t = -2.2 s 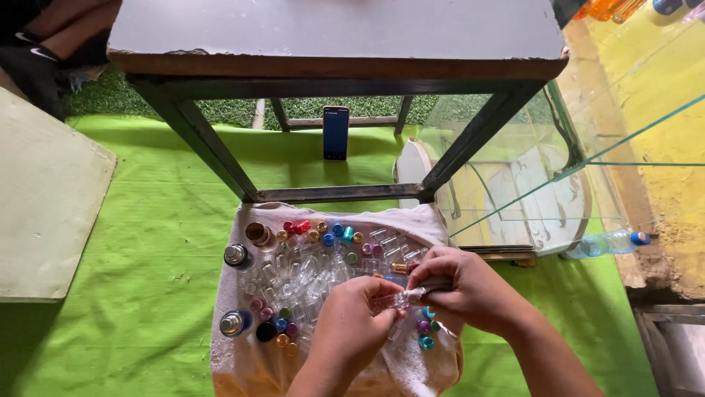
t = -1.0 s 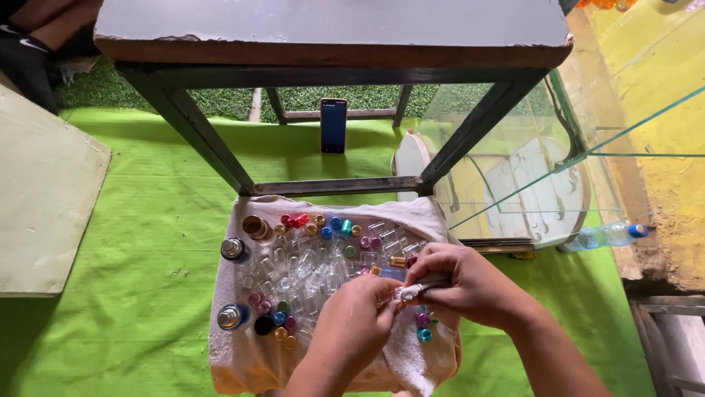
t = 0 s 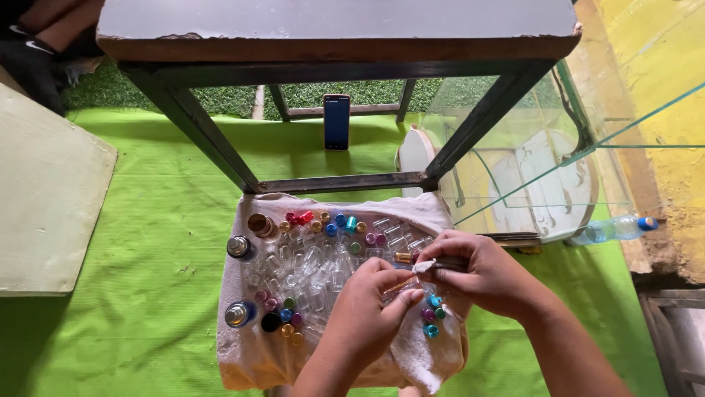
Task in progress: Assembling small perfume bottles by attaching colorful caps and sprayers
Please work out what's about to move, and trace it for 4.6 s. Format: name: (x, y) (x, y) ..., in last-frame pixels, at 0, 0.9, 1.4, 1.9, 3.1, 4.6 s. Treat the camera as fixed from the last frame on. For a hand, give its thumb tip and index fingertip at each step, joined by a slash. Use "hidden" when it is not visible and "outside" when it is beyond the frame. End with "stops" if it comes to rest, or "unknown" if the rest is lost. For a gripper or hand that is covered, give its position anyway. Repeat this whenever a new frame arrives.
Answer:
small clear glass perfume bottle: (399, 287) (391, 288) (395, 287) (394, 282) (399, 275) (399, 265)
small white wiping cloth: (452, 293) (453, 300) (452, 291) (452, 295) (464, 275) (451, 291)
left hand: (421, 291)/(418, 280) (413, 292)/(408, 272) (418, 293)/(414, 273) (409, 284)/(407, 271) (407, 288)/(405, 272) (399, 263)/(400, 248)
right hand: (421, 274)/(415, 269) (422, 288)/(417, 284) (421, 269)/(425, 260) (422, 280)/(415, 273) (453, 230)/(454, 244) (422, 277)/(421, 273)

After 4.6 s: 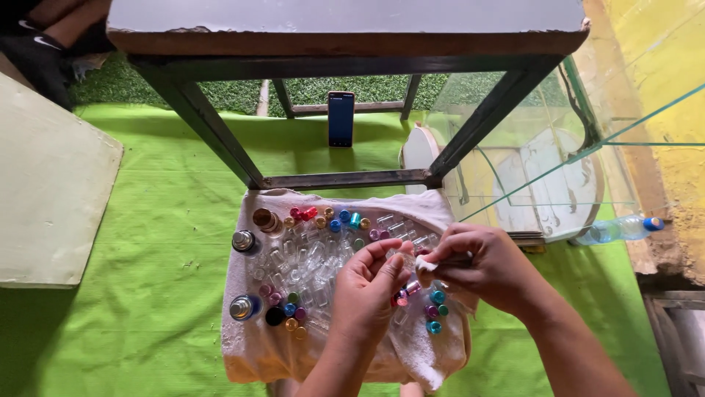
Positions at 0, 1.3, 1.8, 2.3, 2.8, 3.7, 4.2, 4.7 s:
small clear glass perfume bottle: (402, 260) (405, 262) (411, 255) (423, 264) (420, 253) (418, 258) (433, 259) (429, 261)
small white wiping cloth: (454, 287) (448, 288) (453, 282) (456, 284) (473, 270) (459, 289) (469, 284) (462, 286)
left hand: (402, 258)/(403, 244) (402, 258)/(399, 263) (400, 258)/(399, 246) (419, 273)/(427, 257) (411, 260)/(409, 247) (408, 260)/(410, 257) (431, 275)/(432, 253) (414, 259)/(424, 260)
right hand: (425, 273)/(424, 268) (423, 275)/(420, 264) (432, 262)/(427, 266) (440, 243)/(458, 267) (460, 238)/(466, 236) (437, 249)/(432, 264) (446, 233)/(472, 265) (438, 241)/(455, 268)

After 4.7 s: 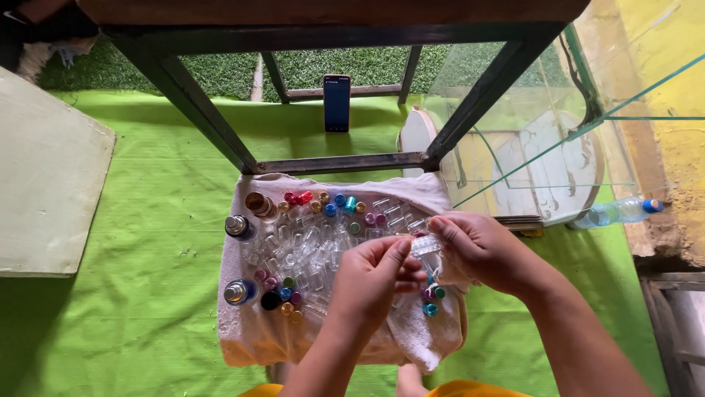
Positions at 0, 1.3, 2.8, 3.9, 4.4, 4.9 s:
small clear glass perfume bottle: (423, 245) (417, 236) (418, 257) (402, 264) (387, 303) (386, 257)
small white wiping cloth: (457, 269) (468, 259) (457, 266) (447, 275) (435, 264) (480, 247)
slim metal tool: hidden hidden (457, 237) (438, 250) (475, 225) (509, 203)
left hand: (408, 243)/(418, 244) (398, 240)/(404, 239) (432, 265)/(426, 243) (401, 240)/(404, 227) (388, 285)/(400, 271) (371, 226)/(408, 235)
right hand: (432, 224)/(450, 251) (458, 205)/(468, 230) (433, 253)/(432, 236) (418, 264)/(415, 258) (436, 259)/(427, 230) (490, 201)/(490, 211)

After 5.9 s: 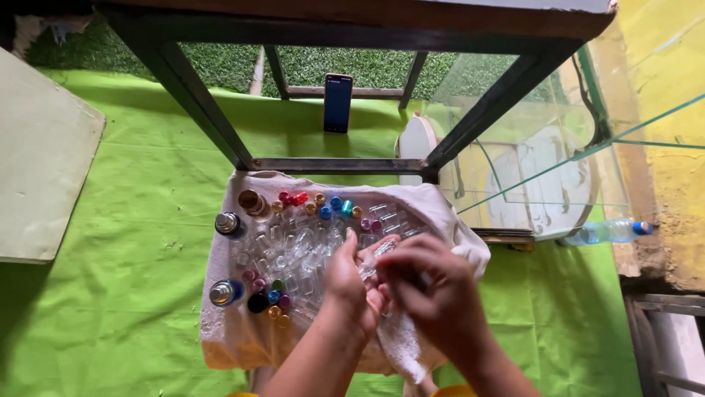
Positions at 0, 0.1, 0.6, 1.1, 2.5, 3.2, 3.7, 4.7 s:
small clear glass perfume bottle: (377, 257) (381, 259) (379, 260) (375, 258) (395, 257) (391, 259) (392, 261) (394, 255)
small white wiping cloth: (470, 254) (445, 265) (468, 248) (463, 248) (433, 275) (435, 276) (448, 256) (441, 270)
slim metal tool: hidden hidden hidden hidden (445, 247) (443, 250) (432, 278) (440, 236)
left hand: (349, 234)/(392, 238) (355, 230)/(389, 238) (363, 229)/(396, 235) (354, 221)/(403, 234) (400, 228)/(408, 239) (396, 234)/(402, 244) (399, 233)/(414, 239) (399, 231)/(406, 227)
right hand: (387, 274)/(377, 266) (401, 252)/(397, 244) (407, 259)/(393, 255) (377, 281)/(367, 275) (418, 241)/(417, 240) (412, 252)/(411, 246) (395, 285)/(391, 280) (414, 238)/(415, 228)

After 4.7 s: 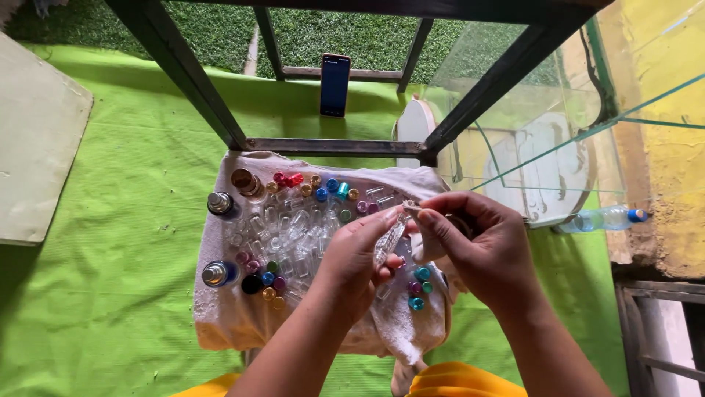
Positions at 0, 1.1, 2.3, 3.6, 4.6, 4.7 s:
small clear glass perfume bottle: (391, 237) (387, 237) (406, 222) (382, 221) (400, 225) (404, 225)
slim metal tool: (438, 217) (444, 231) (452, 225) (439, 231) hidden hidden
left hand: (396, 212)/(403, 209) (393, 213)/(407, 206) (415, 225)/(412, 199) (373, 203)/(356, 197) (410, 223)/(405, 213) (415, 228)/(408, 214)
right hand: (411, 219)/(412, 209) (415, 237)/(411, 229) (426, 223)/(416, 207) (411, 236)/(401, 224) (426, 219)/(410, 216) (432, 215)/(413, 214)

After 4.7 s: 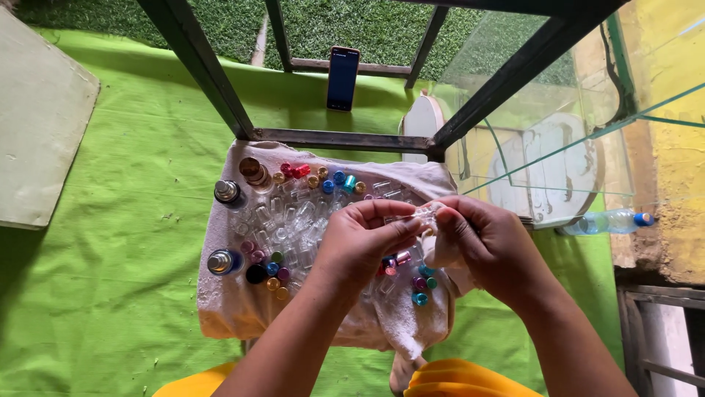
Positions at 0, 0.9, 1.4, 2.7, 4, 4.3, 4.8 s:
small clear glass perfume bottle: (412, 219) (426, 213) (427, 215) (437, 214) (400, 231) (382, 220) (389, 220)
left hand: (424, 222)/(417, 209) (417, 201)/(424, 226) (406, 193)/(433, 235) (414, 223)/(430, 202) (411, 223)/(408, 215) (408, 217)/(412, 217) (416, 208)/(412, 231)
right hand: (442, 210)/(421, 209) (458, 202)/(461, 234) (461, 202)/(460, 230) (466, 196)/(466, 236) (430, 247)/(430, 216) (422, 257)/(414, 226) (419, 233)/(410, 230)

